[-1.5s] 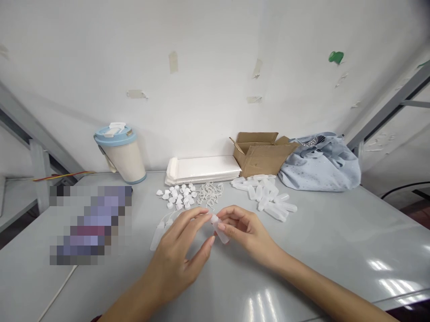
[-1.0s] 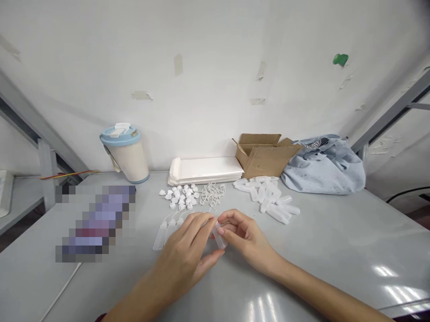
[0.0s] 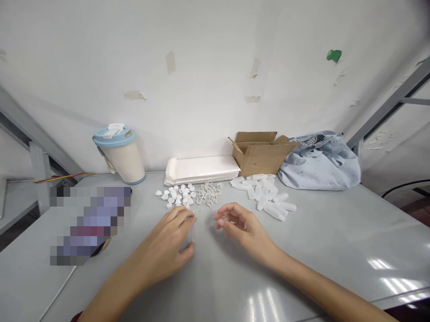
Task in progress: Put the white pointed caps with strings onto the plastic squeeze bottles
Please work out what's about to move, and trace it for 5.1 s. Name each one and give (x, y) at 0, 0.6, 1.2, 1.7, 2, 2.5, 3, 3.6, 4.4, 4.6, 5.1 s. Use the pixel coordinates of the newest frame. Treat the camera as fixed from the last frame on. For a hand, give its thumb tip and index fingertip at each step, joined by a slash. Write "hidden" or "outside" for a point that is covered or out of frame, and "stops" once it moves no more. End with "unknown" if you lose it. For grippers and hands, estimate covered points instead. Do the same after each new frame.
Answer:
translucent squeeze bottle: hidden hidden hidden hidden hidden hidden (238, 204) (223, 215) (227, 214) (228, 217) (225, 225)
white pointed cap with string: hidden hidden hidden hidden hidden hidden hidden (217, 204) (222, 205) (221, 208) (217, 218)
left hand: (188, 239)/(198, 227) (196, 233)/(202, 215) (215, 213)/(216, 212) (209, 217)/(210, 218) (210, 217)/(208, 210) (201, 198)/(206, 193) (194, 194)/(193, 179) (213, 228)/(219, 202) (212, 235)/(226, 216) (211, 224)/(218, 215) (216, 221)/(220, 224)
right hand: (221, 221)/(218, 215) (230, 206)/(226, 203) (256, 194)/(243, 190) (250, 194)/(247, 193) (251, 197)/(248, 197) (254, 193)/(247, 194) (238, 206)/(235, 206) (226, 222)/(223, 209) (227, 221)/(221, 205) (228, 224)/(222, 209) (225, 236)/(219, 217)

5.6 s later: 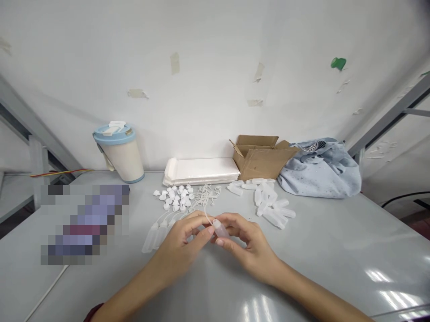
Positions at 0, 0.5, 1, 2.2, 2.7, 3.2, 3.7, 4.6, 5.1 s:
translucent squeeze bottle: (221, 231) (221, 226) (216, 233) (196, 236) stops
white pointed cap with string: (216, 223) (217, 220) hidden hidden hidden hidden hidden (196, 223) hidden
left hand: (212, 225)/(225, 233) (209, 230)/(218, 223) (212, 239)/(222, 224) (189, 240)/(203, 226) (195, 240)/(203, 223) (202, 230)/(204, 221) (201, 218)/(200, 212) (198, 207)/(201, 206) (205, 213)/(205, 213)
right hand: (218, 240)/(213, 222) (218, 231)/(217, 221) (213, 234)/(216, 226) (216, 232)/(216, 225) (217, 230)/(218, 223) (224, 219)/(223, 214) (237, 203)/(232, 190) (228, 216)/(226, 219) (223, 226)/(220, 229)

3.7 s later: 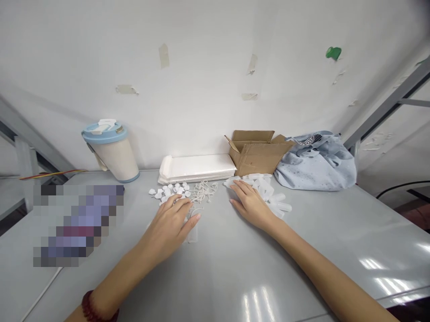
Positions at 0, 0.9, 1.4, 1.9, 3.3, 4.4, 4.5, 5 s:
translucent squeeze bottle: hidden (213, 208) (208, 215) (210, 223) (213, 230) (210, 230) (207, 228) (201, 231)
white pointed cap with string: hidden (198, 208) (201, 211) (204, 217) (210, 222) (210, 218) (207, 217) (205, 217)
left hand: (198, 215)/(197, 209) (193, 205)/(197, 204) (200, 210)/(201, 210) (204, 217)/(203, 214) (211, 226)/(212, 217) (209, 237)/(218, 222) (204, 235)/(213, 219) (196, 238)/(208, 220)
right hand: (233, 199)/(229, 187) (223, 212)/(222, 216) (218, 222)/(216, 225) (215, 228)/(215, 223) (211, 240)/(211, 224) (211, 226)/(216, 222) (212, 225)/(215, 221) (212, 240)/(205, 222)

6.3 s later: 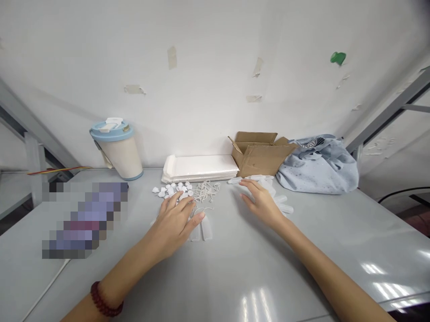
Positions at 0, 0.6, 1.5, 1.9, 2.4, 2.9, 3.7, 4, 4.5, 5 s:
translucent squeeze bottle: hidden hidden (257, 202) (249, 201) (231, 207) (228, 210) (231, 217) (231, 216) (225, 227) (223, 227)
left hand: (200, 215)/(200, 211) (198, 205)/(200, 194) (199, 207)/(198, 188) (200, 210)/(199, 190) (211, 226)/(212, 196) (218, 244)/(221, 208) (220, 247)/(225, 210) (219, 243)/(224, 216) (218, 236)/(221, 212) (218, 237)/(222, 215)
right hand: (243, 194)/(237, 185) (268, 207)/(253, 204) (267, 205)/(254, 205) (247, 202)/(240, 197) (231, 211)/(227, 197) (229, 216)/(224, 204) (229, 215)/(227, 205) (230, 212)/(229, 205) (225, 217)/(221, 211) (225, 216)/(218, 211)

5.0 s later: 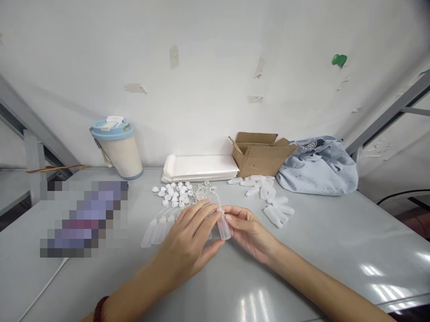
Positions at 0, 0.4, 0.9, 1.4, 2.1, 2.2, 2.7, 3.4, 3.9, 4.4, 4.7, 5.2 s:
translucent squeeze bottle: (224, 227) (220, 232) (221, 231) (220, 229) (214, 230) stops
white pointed cap with string: (220, 212) (220, 216) (220, 216) (219, 214) (215, 216) stops
white pointed cap with string: hidden hidden hidden hidden hidden hidden hidden hidden hidden (195, 190) (191, 195) (195, 201)
left hand: (218, 237)/(222, 215) (213, 235)/(226, 220) (213, 233)/(225, 219) (215, 234)/(224, 218) (211, 236)/(218, 222) (211, 236)/(218, 220) (211, 238)/(216, 216) (200, 211)/(206, 208) (198, 203)/(201, 190) (193, 194)/(196, 186) (190, 196)/(191, 192) (197, 199)/(192, 199)
right hand: (225, 216)/(218, 211) (220, 225)/(211, 222) (219, 224)/(210, 224) (218, 220)/(209, 219) (219, 228)/(214, 218) (218, 228)/(214, 218) (218, 228)/(215, 217) (217, 231)/(213, 221) (216, 230)/(214, 222) (225, 216)/(222, 210) (258, 194)/(246, 185) (249, 199)/(242, 195)

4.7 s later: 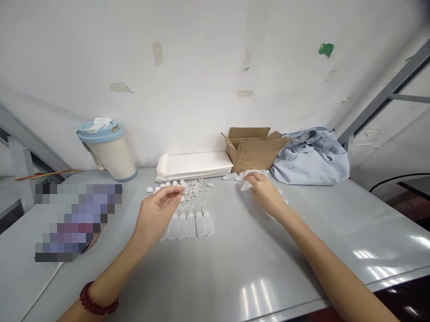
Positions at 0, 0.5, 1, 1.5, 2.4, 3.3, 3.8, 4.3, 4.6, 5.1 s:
translucent squeeze bottle: (247, 186) (242, 190) (212, 215) (214, 215) (215, 218) (215, 225) stops
white pointed cap with string: (185, 193) (188, 199) (203, 208) (205, 210) (213, 207) (213, 211) stops
left hand: (184, 194)/(185, 190) (190, 196)/(186, 197) (200, 205)/(199, 209) (202, 207)/(203, 211) (213, 225)/(215, 206) (215, 231)/(219, 216) (208, 234)/(208, 207) (217, 233)/(213, 210) (213, 230)/(213, 209) (188, 205)/(192, 200)
right hand: (253, 188)/(241, 180) (244, 194)/(237, 190) (215, 221)/(210, 212) (216, 221)/(211, 209) (214, 212)/(211, 206) (220, 222)/(213, 215) (219, 221)/(214, 210) (220, 237)/(213, 207) (218, 235)/(211, 208) (244, 194)/(240, 185)

